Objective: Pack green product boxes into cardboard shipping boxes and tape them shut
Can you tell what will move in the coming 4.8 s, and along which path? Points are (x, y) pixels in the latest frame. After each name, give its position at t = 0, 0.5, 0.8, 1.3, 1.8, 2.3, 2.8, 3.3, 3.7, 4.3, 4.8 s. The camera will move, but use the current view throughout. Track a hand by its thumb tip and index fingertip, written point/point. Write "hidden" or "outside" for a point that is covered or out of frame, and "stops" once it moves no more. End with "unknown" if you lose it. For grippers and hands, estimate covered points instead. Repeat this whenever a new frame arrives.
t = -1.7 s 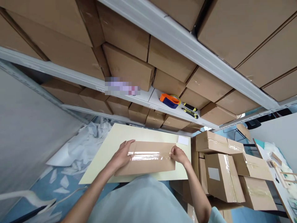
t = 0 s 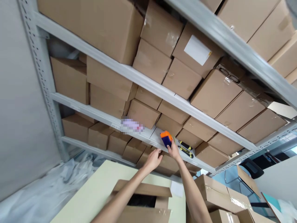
long brown cardboard shipping box: (141, 201) (141, 201) (141, 201) (141, 201) (141, 201) (141, 201) (141, 201) (141, 201) (141, 201) (141, 201) (133, 210)
orange and blue tape dispenser: (167, 139) (158, 171) (152, 182) (147, 195) (153, 199) (143, 219) outside outside (146, 191) (150, 189) (146, 202)
left hand: (160, 155)/(163, 151) (150, 186)/(150, 185) (141, 201)/(142, 198) (126, 192)/(132, 180) (127, 199)/(134, 195) (121, 217)/(126, 220) outside (98, 208)/(97, 220) (85, 194)/(85, 207) (97, 196)/(94, 206) (96, 200)/(93, 208)
right hand: (168, 147)/(169, 141) (154, 181)/(155, 175) (147, 193)/(146, 189) (144, 213)/(143, 205) (158, 209)/(153, 209) outside outside outside (139, 192)/(153, 194) (143, 191)/(156, 192) (138, 203)/(152, 206)

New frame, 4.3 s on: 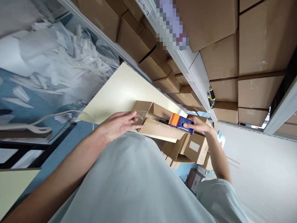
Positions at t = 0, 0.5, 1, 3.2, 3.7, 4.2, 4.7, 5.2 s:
orange and blue tape dispenser: (181, 123) (174, 127) (173, 129) (201, 137) (195, 135) (185, 134) (191, 130) (211, 104)
left hand: (140, 113)/(135, 116) (138, 114)/(133, 116) (146, 115)/(140, 117) unknown
right hand: (183, 128)/(187, 128) (175, 131)/(179, 131) (173, 133)/(178, 133) (201, 141)/(200, 141) (194, 138)/(195, 139) (184, 135)/(184, 137) (189, 131)/(189, 133) (208, 111)/(208, 108)

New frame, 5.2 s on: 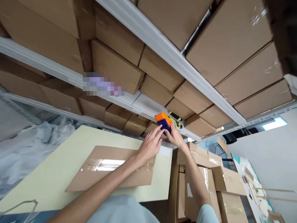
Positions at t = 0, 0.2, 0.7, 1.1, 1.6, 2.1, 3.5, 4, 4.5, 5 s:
long brown cardboard shipping box: (114, 168) (114, 168) (114, 168) (114, 168) (118, 171) (121, 171) (122, 171) (123, 169) (121, 170) (124, 162)
orange and blue tape dispenser: (164, 123) (156, 108) (153, 108) (154, 111) stops
left hand: (159, 139)/(165, 130) (154, 125)/(158, 115) (142, 135)/(147, 128) (95, 167)/(87, 155) (103, 167)/(91, 168) (100, 167)/(85, 161) (105, 159)/(100, 149) (90, 174)/(89, 164) (87, 180)/(90, 166) (87, 169)/(91, 156)
right hand: (165, 130)/(166, 128) (158, 115)/(158, 113) (154, 113)/(155, 109) (163, 146)/(167, 136) (153, 168)/(157, 161) (153, 167)/(158, 161) (154, 160)/(152, 158) (151, 171)/(156, 165) (147, 175)/(152, 169) (151, 171)/(155, 162)

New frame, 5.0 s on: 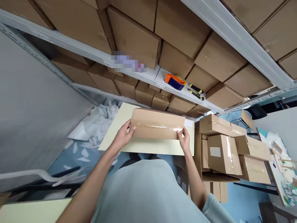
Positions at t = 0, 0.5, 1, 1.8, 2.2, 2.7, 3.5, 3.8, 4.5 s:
long brown cardboard shipping box: (157, 125) (155, 128) (153, 132) (154, 129) stops
left hand: (135, 127)/(134, 120) (132, 143)/(131, 139) (130, 148)/(131, 144) (160, 132)/(164, 127) (168, 134)/(172, 130) (185, 131)/(186, 127) (187, 130)/(187, 126) (187, 129)/(187, 126) (187, 121)/(187, 118)
right hand: (178, 132)/(180, 127) (174, 147)/(174, 144) (171, 152)/(170, 149) (187, 140)/(186, 138) (189, 138)/(188, 137) (194, 129)/(193, 127) (191, 127)/(189, 127) (191, 126)/(189, 126) (191, 123)/(190, 118)

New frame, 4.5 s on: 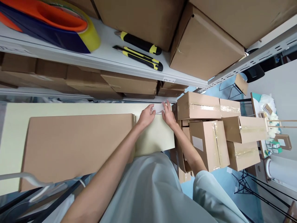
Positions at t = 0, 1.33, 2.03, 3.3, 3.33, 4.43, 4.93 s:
white label with yellow corner: (158, 108) (146, 110) (145, 111) outside outside hidden hidden
left hand: (154, 111)/(155, 105) (145, 111)/(145, 108) (142, 113)/(143, 110) outside outside unknown
right hand: (163, 111)/(162, 103) (154, 112)/(152, 105) (153, 111)/(152, 105) outside/(37, 186) outside/(29, 189) unknown

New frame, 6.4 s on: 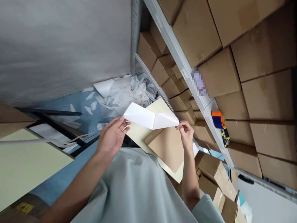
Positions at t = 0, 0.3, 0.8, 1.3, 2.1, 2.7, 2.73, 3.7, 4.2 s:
white label with yellow corner: (139, 116) (86, 118) (114, 118) (170, 133) (162, 163) (194, 158) (194, 159) (197, 159) (197, 161)
white label backing paper: (166, 120) (154, 89) hidden hidden hidden hidden hidden hidden hidden
left hand: (125, 117)/(122, 120) (74, 126)/(75, 128) (109, 137)/(113, 132) (161, 148)/(162, 147) (185, 155)/(179, 147) (190, 164)/(183, 154) (190, 164)/(183, 154) (187, 164)/(182, 154) (189, 167)/(183, 157)
right hand: (179, 125)/(179, 128) (158, 86)/(159, 88) (144, 103)/(145, 104) (176, 138)/(173, 137) (168, 174)/(164, 173) (195, 166)/(189, 166) (195, 166)/(189, 166) (198, 168)/(192, 168) (199, 171)/(192, 169)

